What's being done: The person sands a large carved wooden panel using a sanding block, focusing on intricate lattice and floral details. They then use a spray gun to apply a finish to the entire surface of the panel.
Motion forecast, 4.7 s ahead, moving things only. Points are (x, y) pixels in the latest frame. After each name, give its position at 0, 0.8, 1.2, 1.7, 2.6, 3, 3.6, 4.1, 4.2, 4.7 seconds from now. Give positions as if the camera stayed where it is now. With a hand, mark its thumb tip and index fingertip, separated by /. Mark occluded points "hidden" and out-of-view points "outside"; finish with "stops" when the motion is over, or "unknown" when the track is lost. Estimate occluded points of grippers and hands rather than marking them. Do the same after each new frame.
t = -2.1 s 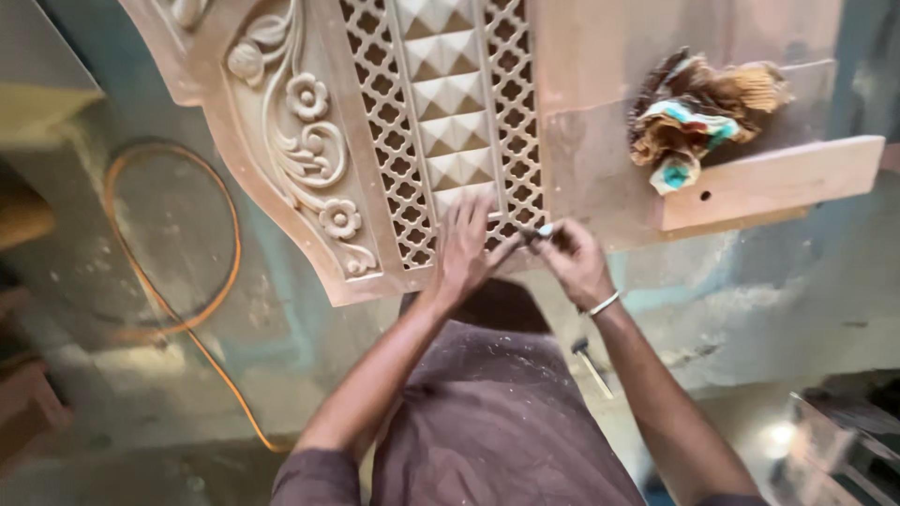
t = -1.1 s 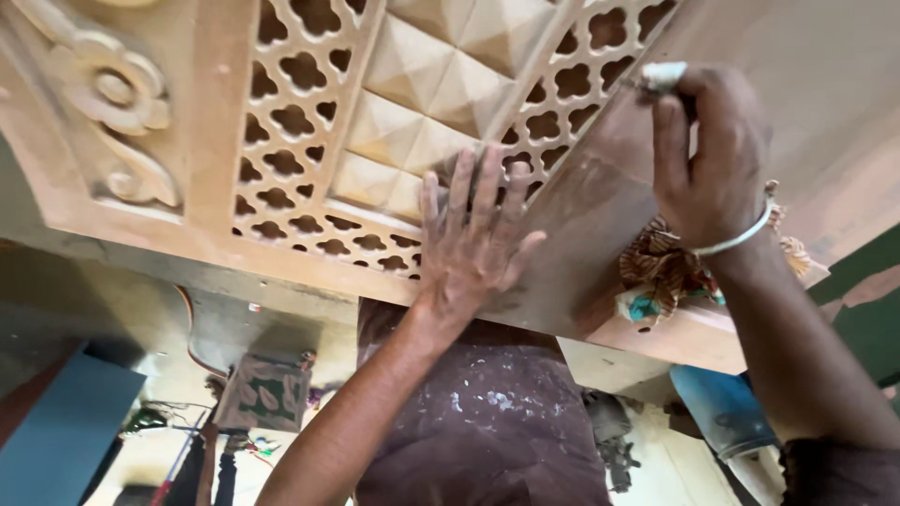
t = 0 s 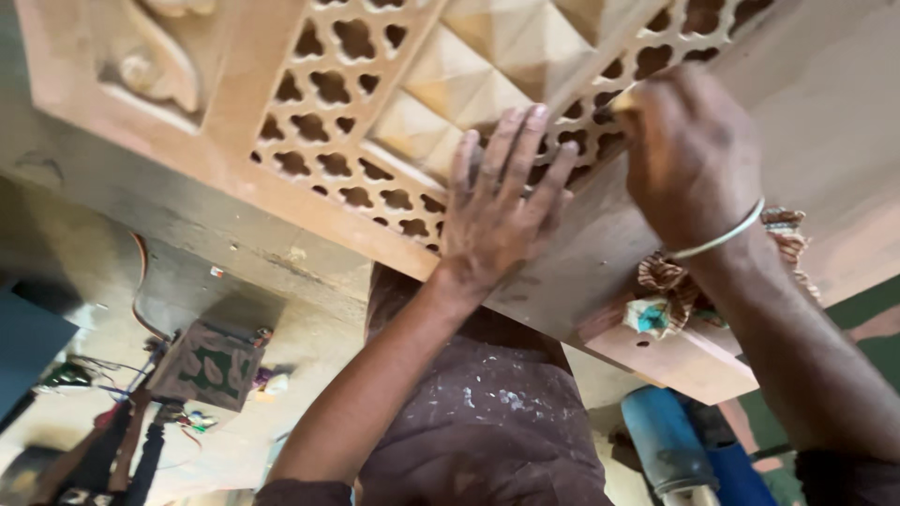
small dark folded sandpaper: (607, 112) (521, 101) (418, 104) (280, 108) (417, 233) (406, 254) (388, 257) (460, 284) (491, 273) (460, 270)
left hand: (564, 189)/(566, 142) (354, 165)/(302, 114) (321, 174)/(259, 143) (296, 177)/(253, 138) (436, 336)/(436, 309) (381, 290)/(359, 262) (393, 260)/(343, 215) (488, 385)/(501, 359) (472, 364)/(484, 339) (444, 268)/(419, 217)
right hand: (618, 113)/(626, 106) (523, 108)/(531, 99) (299, 96)/(285, 88) (271, 119)/(280, 114) (431, 242)/(428, 241) (418, 241)/(413, 243) (386, 238)/(387, 244) (467, 275)/(469, 278) (468, 270)/(473, 274) (465, 267)/(466, 266)

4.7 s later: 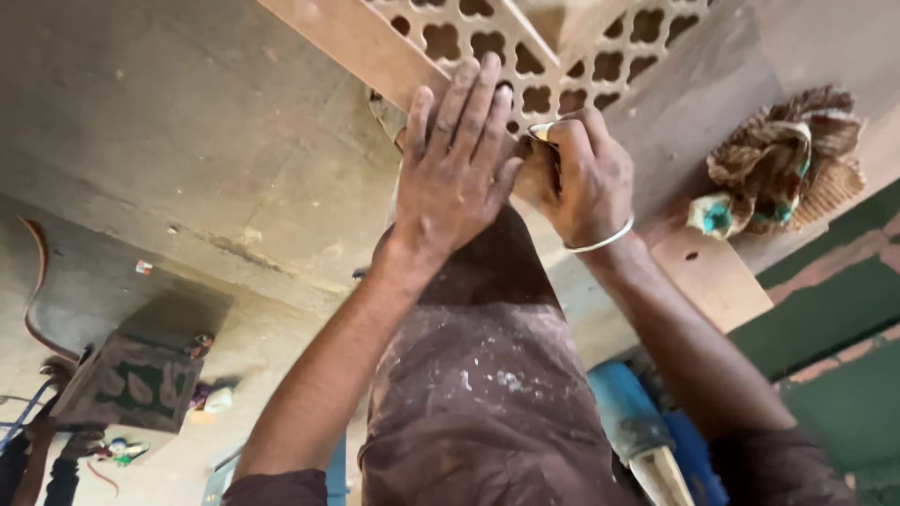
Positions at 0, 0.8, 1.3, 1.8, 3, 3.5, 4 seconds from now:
small dark folded sandpaper: (546, 152) (534, 110) (538, 95) (499, 117) (500, 68) (519, 31) hidden
left hand: (522, 154)/(503, 84) (517, 132)/(506, 84) (486, 124)/(440, 55) (500, 155)/(440, 51) (505, 157)/(447, 52) (480, 108)/(441, 35) (423, 107)/(401, 42)
right hand: (549, 150)/(558, 142) (547, 108)/(557, 98) (509, 94)/(530, 91) (499, 104)/(508, 96) (511, 62)/(514, 57) (485, 22)/(490, 18) unknown

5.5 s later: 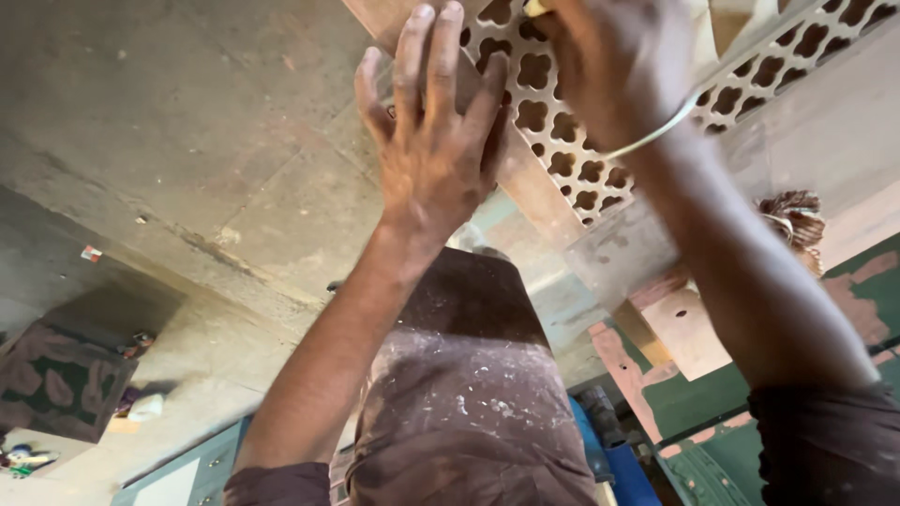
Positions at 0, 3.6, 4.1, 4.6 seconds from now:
left hand: (498, 108)/(499, 58) (582, 50)/outside (562, 50)/outside (594, 41)/outside

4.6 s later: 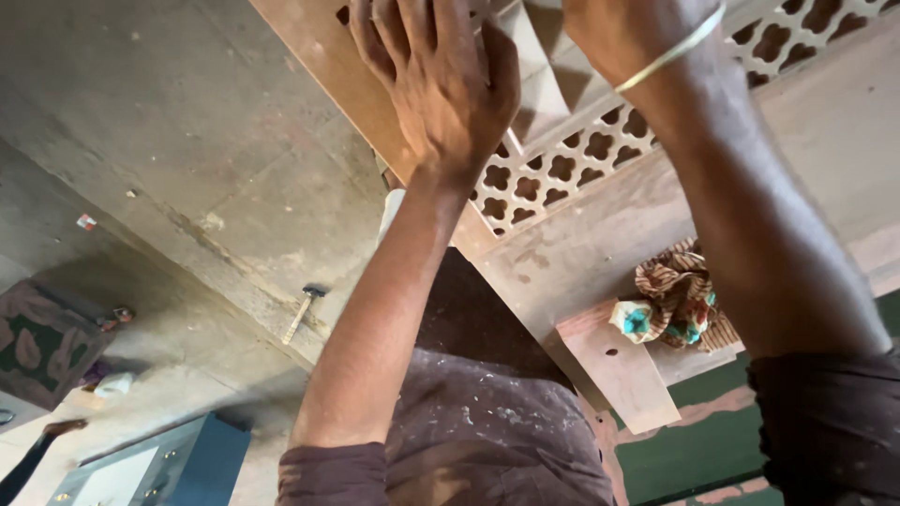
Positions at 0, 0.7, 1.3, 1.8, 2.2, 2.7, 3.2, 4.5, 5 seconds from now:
small dark folded sandpaper: hidden (568, 178) (573, 179) (643, 151) (656, 147) (669, 152) (678, 127) (614, 204) (737, 50)
left hand: (495, 37)/outside (531, 225)/(534, 186) (513, 245)/(537, 199) (538, 191)/(535, 181) (591, 171)/(610, 125) (580, 162)/(610, 117) (600, 137)/(629, 110) (593, 157)/(618, 120) (639, 58)/(660, 34)

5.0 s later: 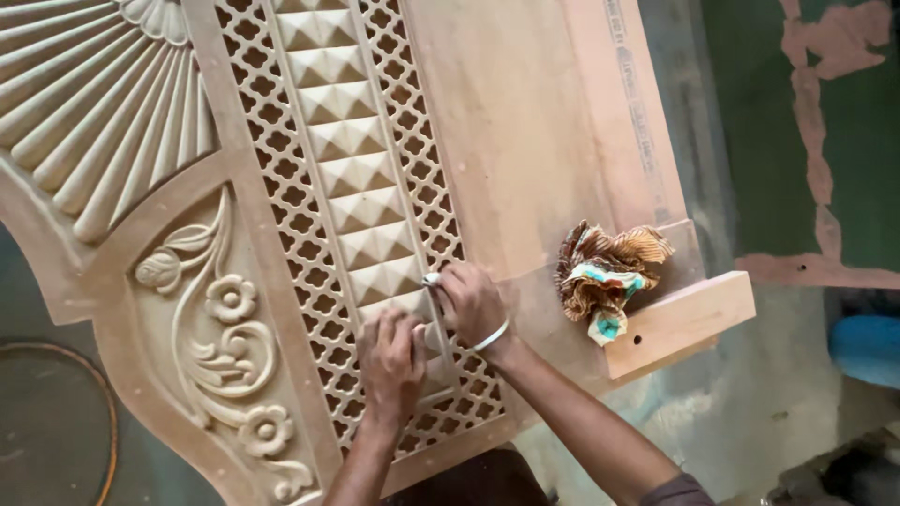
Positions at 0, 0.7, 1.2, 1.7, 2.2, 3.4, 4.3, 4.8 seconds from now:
small dark folded sandpaper: (433, 287) (464, 407) (468, 474) outside outside outside hidden hidden
orange air hose: (96, 379) (96, 379) (96, 379) (96, 379) (96, 379) (96, 379) (96, 379) outside
left hand: (422, 328)/(414, 315) (423, 321)/(401, 273) (448, 473)/(441, 445) outside outside outside outside outside
right hand: (440, 295)/(439, 287) (465, 404)/(464, 394) (467, 472)/(462, 458) outside outside unknown

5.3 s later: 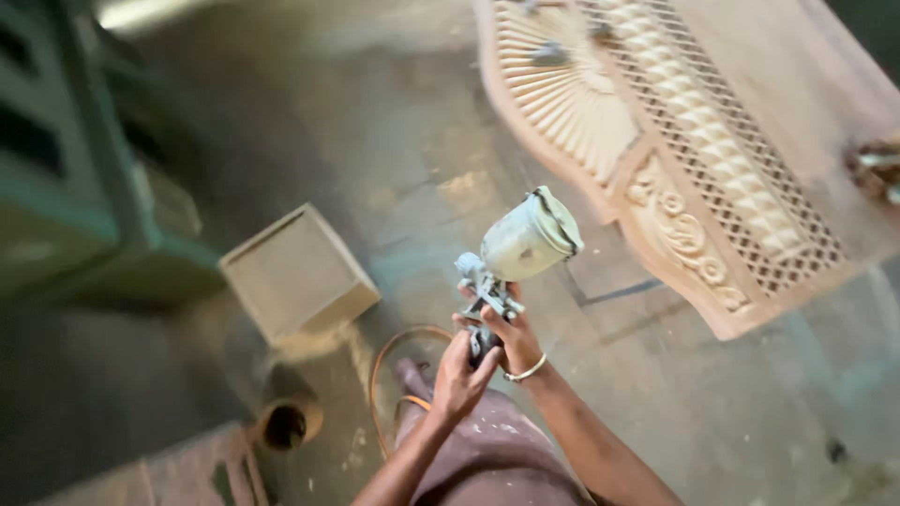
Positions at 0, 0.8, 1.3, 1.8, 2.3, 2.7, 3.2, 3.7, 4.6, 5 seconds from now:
small dark folded sandpaper: hidden (600, 209) (617, 202) (653, 181) hidden hidden hidden hidden hidden hidden
metal spray gun with cup: (503, 270) (706, 211) (801, 300) (760, 161) (831, 247) (890, 256) (832, 125) (877, 189) (840, 231) (798, 165)
orange air hose: (377, 387) (575, 272) (611, 309) (647, 246) (700, 297) (738, 307) (763, 225) (756, 271) (667, 238) (664, 219)
left hand: (499, 355)/(483, 344) (603, 213)/(603, 211) (611, 200)/(627, 195) (650, 184)/(660, 174) (724, 208)/(746, 201) (724, 219)/(748, 214) (708, 227)/(733, 223) (713, 224)/(737, 222) (676, 159)/(697, 148) (669, 142)/(689, 137)
right hand: (483, 308)/(489, 271) (666, 242)/(678, 238) (755, 309)/(754, 311) (724, 191)/(718, 194) (785, 271)/(779, 274) (841, 277)/(834, 280) (787, 152)/(784, 155) (829, 213)/(825, 216) (790, 244)/(789, 246) (759, 189)/(752, 193)

